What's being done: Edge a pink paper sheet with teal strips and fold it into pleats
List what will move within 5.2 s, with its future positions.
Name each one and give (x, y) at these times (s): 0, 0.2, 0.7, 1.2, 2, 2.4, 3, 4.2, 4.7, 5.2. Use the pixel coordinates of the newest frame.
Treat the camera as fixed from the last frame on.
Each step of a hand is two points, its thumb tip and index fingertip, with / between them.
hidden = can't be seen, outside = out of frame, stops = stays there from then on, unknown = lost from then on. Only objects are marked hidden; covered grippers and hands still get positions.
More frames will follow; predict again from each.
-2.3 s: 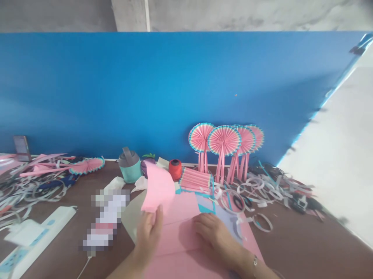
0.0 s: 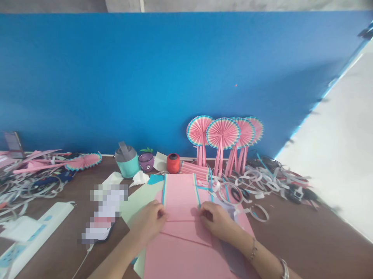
left hand: (163, 214)/(162, 219) (163, 214)/(161, 219) (164, 214)/(161, 220) (165, 213)/(159, 221) (169, 218)/(184, 211) (170, 220)/(173, 226) (163, 206)/(167, 198) (175, 217)/(182, 218) (166, 214)/(167, 221) (163, 211)/(163, 216)
right hand: (206, 217)/(202, 220) (207, 218)/(202, 220) (208, 220)/(204, 221) (209, 220)/(204, 221) (207, 221)/(191, 216) (201, 225)/(199, 229) (206, 214)/(205, 221) (201, 221)/(199, 226) (201, 211)/(208, 221) (203, 210)/(209, 216)

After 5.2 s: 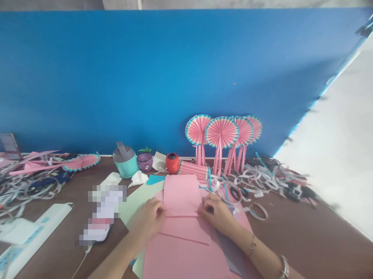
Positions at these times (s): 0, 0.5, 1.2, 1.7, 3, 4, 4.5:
pink paper sheet with teal edges: (182, 197) (182, 196) (181, 196) (181, 196) (175, 193) (179, 199) (179, 199)
left hand: (162, 211)/(162, 216) (163, 212)/(161, 217) (167, 217)/(188, 213) (160, 220)/(166, 228) (170, 214)/(181, 204) (167, 215)/(172, 223) (158, 217)/(160, 223)
right hand: (202, 209)/(208, 216) (200, 210)/(207, 216) (202, 209)/(201, 211) (204, 218)/(197, 220) (200, 221)/(197, 217) (197, 217)/(197, 220) (196, 213)/(192, 217)

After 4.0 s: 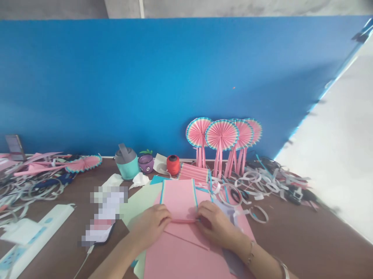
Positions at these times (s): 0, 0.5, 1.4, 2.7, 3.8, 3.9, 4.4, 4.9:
left hand: (168, 217)/(172, 225) (159, 219)/(161, 225) (160, 213)/(154, 222) (164, 217)/(176, 214) (170, 222)/(179, 222) (170, 226)/(178, 226) (154, 228)/(161, 231) (181, 214)/(178, 225)
right hand: (197, 219)/(197, 222) (197, 215)/(192, 219) (198, 213)/(197, 213) (203, 220)/(191, 216) (196, 220)/(186, 217) (193, 223)/(187, 224) (201, 222)/(199, 229) (199, 218)/(192, 222)

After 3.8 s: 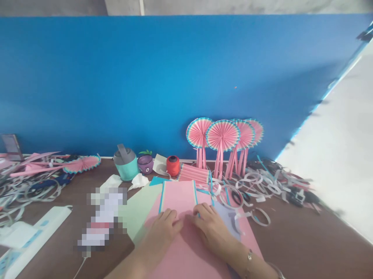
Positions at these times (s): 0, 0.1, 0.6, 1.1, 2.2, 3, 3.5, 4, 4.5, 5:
left hand: (169, 225)/(179, 225) (170, 229)/(177, 229) (153, 231)/(161, 234) (181, 217)/(178, 228) (173, 221)/(175, 227) (163, 215)/(166, 219) (162, 217)/(166, 221) (161, 220)/(178, 214) (160, 224)/(165, 233) (167, 223)/(178, 224)
right hand: (196, 223)/(186, 220) (193, 226)/(187, 227) (202, 225)/(199, 232) (199, 221)/(192, 225) (204, 219)/(202, 226) (203, 211)/(205, 220) (204, 213)/(204, 220) (206, 217)/(196, 213) (207, 221)/(205, 227) (210, 210)/(205, 215)

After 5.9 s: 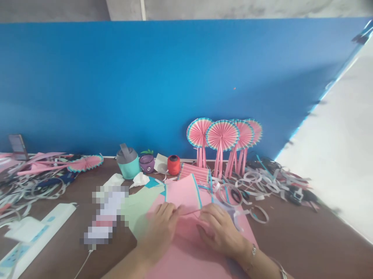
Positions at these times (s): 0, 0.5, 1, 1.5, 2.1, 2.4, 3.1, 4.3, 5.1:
pink paper sheet with teal edges: (182, 195) (182, 203) (181, 201) (181, 201) (181, 201) (181, 198) (181, 200) (178, 204) (169, 193)
loose teal paper strips: (203, 187) (203, 187) (203, 187) (203, 187) (203, 187) (203, 187) (203, 187) (201, 195) (197, 207)
left hand: (173, 216)/(183, 209) (173, 219)/(175, 228) (164, 212)/(168, 217) (163, 212)/(168, 215) (163, 213)/(167, 217) (164, 215)/(179, 211) (151, 215)/(159, 222) (166, 219)/(180, 201) (159, 202)/(166, 202)
right hand: (202, 222)/(198, 221) (200, 217)/(199, 223) (202, 210)/(200, 216) (203, 211)/(201, 214) (203, 212)/(200, 213) (204, 213)/(194, 210) (204, 214)/(203, 218) (210, 202)/(207, 190) (214, 195)/(206, 191)

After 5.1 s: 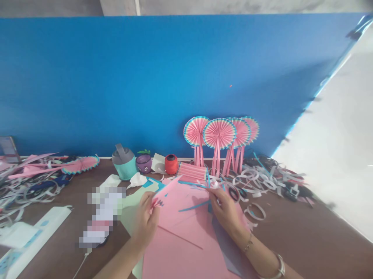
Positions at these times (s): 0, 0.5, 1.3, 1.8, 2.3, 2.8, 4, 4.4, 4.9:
pink paper sheet with teal edges: (166, 193) (176, 197) (179, 202) (182, 209) (183, 210) (182, 204) stops
loose teal paper strips: (195, 206) (193, 195) (191, 184) stops
left hand: (156, 202)/(163, 202) (157, 203)/(165, 192) (164, 214)/(174, 201) (168, 219)/(182, 202) (174, 216)/(185, 204) (167, 218)/(172, 224) (163, 214)/(167, 217) (162, 214)/(167, 218) (171, 222)/(182, 218)
right hand: (212, 194)/(204, 190) (198, 210)/(197, 198) (200, 208)/(200, 196) (192, 231)/(187, 221) (197, 218)/(192, 221) (200, 213)/(194, 215) (200, 208)/(200, 215) (199, 209)/(200, 215) (195, 215)/(188, 217)

